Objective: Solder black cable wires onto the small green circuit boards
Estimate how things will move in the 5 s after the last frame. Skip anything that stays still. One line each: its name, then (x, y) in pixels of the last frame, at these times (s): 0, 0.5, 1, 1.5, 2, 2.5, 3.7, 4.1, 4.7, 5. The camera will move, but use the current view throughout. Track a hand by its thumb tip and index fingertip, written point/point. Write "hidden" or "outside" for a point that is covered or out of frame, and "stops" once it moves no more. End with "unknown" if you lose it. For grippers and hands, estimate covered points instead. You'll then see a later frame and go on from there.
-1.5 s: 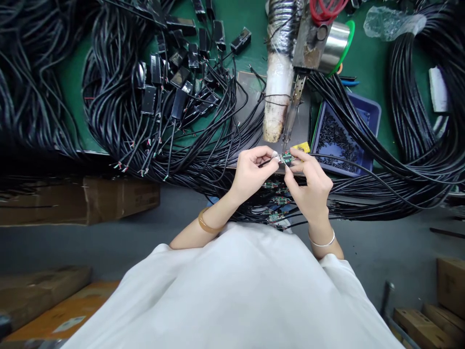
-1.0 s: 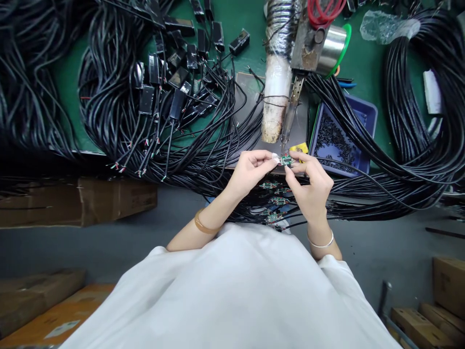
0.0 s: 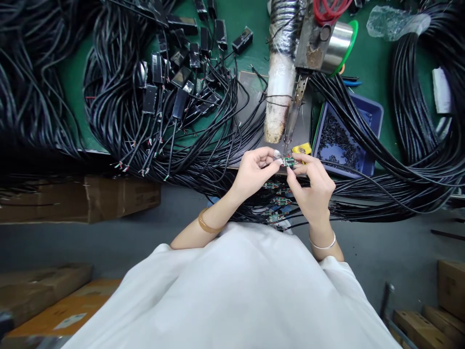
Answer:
small green circuit board with black cable: (288, 163) (288, 162) (288, 161) (287, 162) (288, 161) (288, 160) (287, 164) (290, 173) (291, 182) (292, 209)
left hand: (283, 164)/(281, 164) (283, 162)/(279, 163) (284, 158)/(276, 159) (285, 161)/(276, 160) (284, 162)/(277, 160) (284, 159)/(277, 159) (280, 162)/(275, 163) (280, 175)/(281, 177) (279, 186)/(281, 181) (275, 220)/(271, 218)
right hand: (291, 171)/(292, 177) (290, 169)/(290, 174) (289, 168)/(290, 173) (289, 168)/(290, 173) (290, 168)/(291, 173) (289, 167)/(291, 171) (288, 172)/(290, 177) (321, 165)/(325, 165) (299, 184)/(297, 185) (343, 194)/(337, 193)

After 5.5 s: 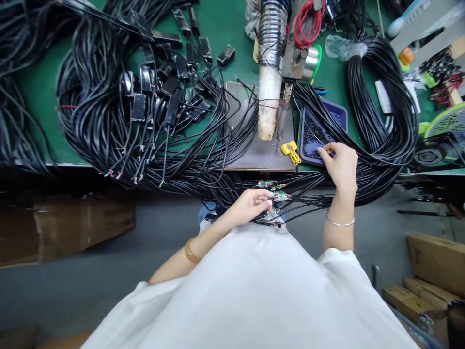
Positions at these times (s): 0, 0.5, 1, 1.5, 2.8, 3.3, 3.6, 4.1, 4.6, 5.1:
small green circuit board with black cable: (281, 197) (286, 182) (286, 171) (284, 173) (281, 178) (281, 182) (279, 181) (280, 182) (283, 171) (280, 158)
left hand: (275, 201)/(275, 205) (281, 180)/(276, 187) (282, 171)/(277, 174) (281, 174)/(280, 178) (282, 178)/(280, 181) (283, 182)/(280, 184) (280, 178)/(278, 181) (280, 182)/(278, 182) (281, 172)/(277, 173) (276, 156)/(272, 160)
right hand: (320, 149)/(322, 152) (320, 151)/(320, 151) (305, 170)/(308, 171) (289, 177)/(289, 179) (288, 175)/(288, 175) (287, 180)/(280, 177) (284, 180)/(284, 182) (282, 180)/(282, 184) (289, 176)/(285, 167) (306, 168)/(309, 162)

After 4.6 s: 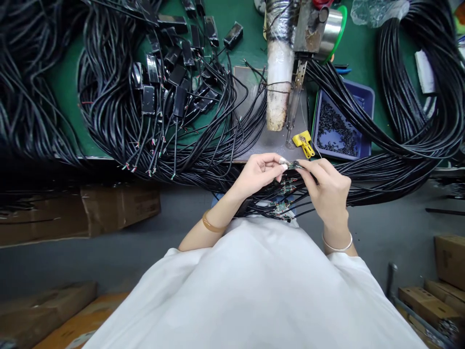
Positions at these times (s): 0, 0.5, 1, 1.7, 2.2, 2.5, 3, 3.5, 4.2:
small green circuit board with black cable: (294, 165) (291, 151) (291, 147) (293, 154) (290, 153) (293, 152) (292, 146) (289, 152) (293, 146)
left hand: (291, 167)/(287, 168) (286, 149)/(282, 153) (288, 144)/(284, 147) (290, 152)/(287, 155) (280, 159)/(283, 161) (282, 154)/(283, 152) (282, 148)/(283, 151) (279, 153)/(280, 156) (282, 149)/(283, 149)
right hand: (300, 171)/(296, 161) (320, 163)/(324, 156) (296, 155)/(296, 157) (296, 159)/(295, 162) (296, 157)/(295, 160) (295, 156)/(296, 160) (294, 151)/(295, 154) (292, 158)/(294, 163) (294, 151)/(293, 154)

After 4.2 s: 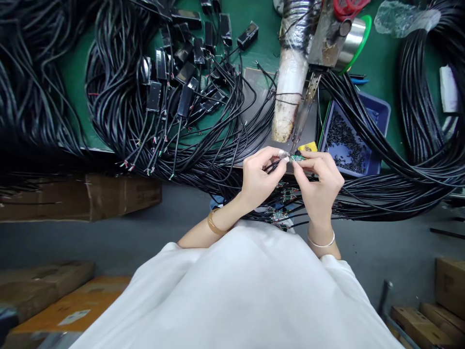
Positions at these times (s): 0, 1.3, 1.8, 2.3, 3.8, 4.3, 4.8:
small green circuit board with black cable: (297, 158) (275, 188) (275, 188) (275, 188) hidden hidden hidden
black cable with stripped wire ends: hidden hidden (32, 166) (261, 142) (273, 179) (274, 185) (275, 175)
left hand: (285, 161)/(286, 160) (237, 159)/(234, 156) (37, 184)/(58, 177) (263, 149)/(265, 147) (282, 186)/(283, 182) (293, 195)/(286, 184) (286, 178)/(274, 189)
right hand: (297, 164)/(296, 167) (353, 185)/(356, 188) unknown

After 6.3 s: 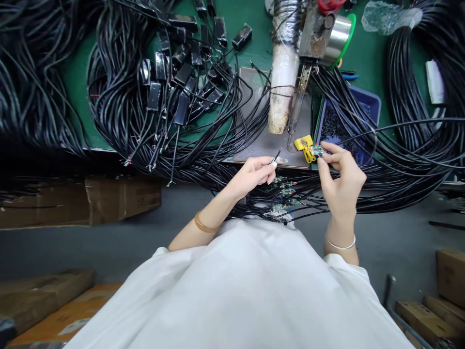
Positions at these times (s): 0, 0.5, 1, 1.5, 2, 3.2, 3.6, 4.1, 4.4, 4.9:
small green circuit board with black cable: (317, 151) (290, 160) (297, 154) (291, 150) (292, 147) (294, 144) (291, 151) (307, 172) (301, 181) (290, 163)
black cable with stripped wire ends: (275, 159) (274, 172) (275, 159) (275, 154) (274, 151) (273, 150) (274, 154) (269, 169) (275, 182) (276, 166)
left hand: (281, 165)/(277, 173) (287, 176)/(291, 177) (287, 159)/(285, 165) (286, 155)/(286, 161) (283, 151)/(287, 156) (283, 150)/(286, 154) (286, 158)/(287, 161) (279, 175)/(274, 173) (282, 186)/(280, 186) (288, 168)/(286, 169)
right hand: (319, 162)/(321, 161) (295, 170)/(296, 172) (300, 166)/(299, 167) (294, 164)/(294, 167) (296, 160)/(293, 162) (295, 156)/(293, 160) (296, 163)/(294, 165) (315, 176)/(315, 176) (308, 184)/(309, 188) (298, 168)/(296, 169)

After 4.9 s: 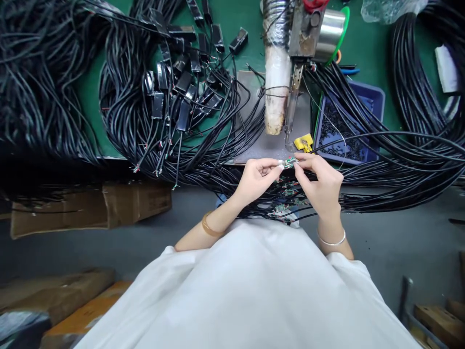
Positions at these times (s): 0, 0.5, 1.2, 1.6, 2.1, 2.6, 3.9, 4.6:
small green circuit board with black cable: (289, 163) (288, 158) (288, 156) (288, 155) (289, 148) stops
black cable with stripped wire ends: (275, 167) (273, 165) (273, 159) (274, 156) (274, 151) stops
left hand: (287, 168)/(285, 169) (282, 165)/(282, 168) (283, 162)/(280, 168) (283, 159)/(281, 165) (283, 152)/(281, 160) (286, 148)/(284, 155) (284, 152)/(283, 154) (284, 152)/(284, 154)
right hand: (297, 167)/(295, 169) (295, 165)/(294, 167) (329, 169)/(332, 157) (294, 167)/(292, 166) (297, 161)/(298, 166) (296, 159)/(297, 163) (294, 162)/(294, 167) (295, 159)/(294, 162)

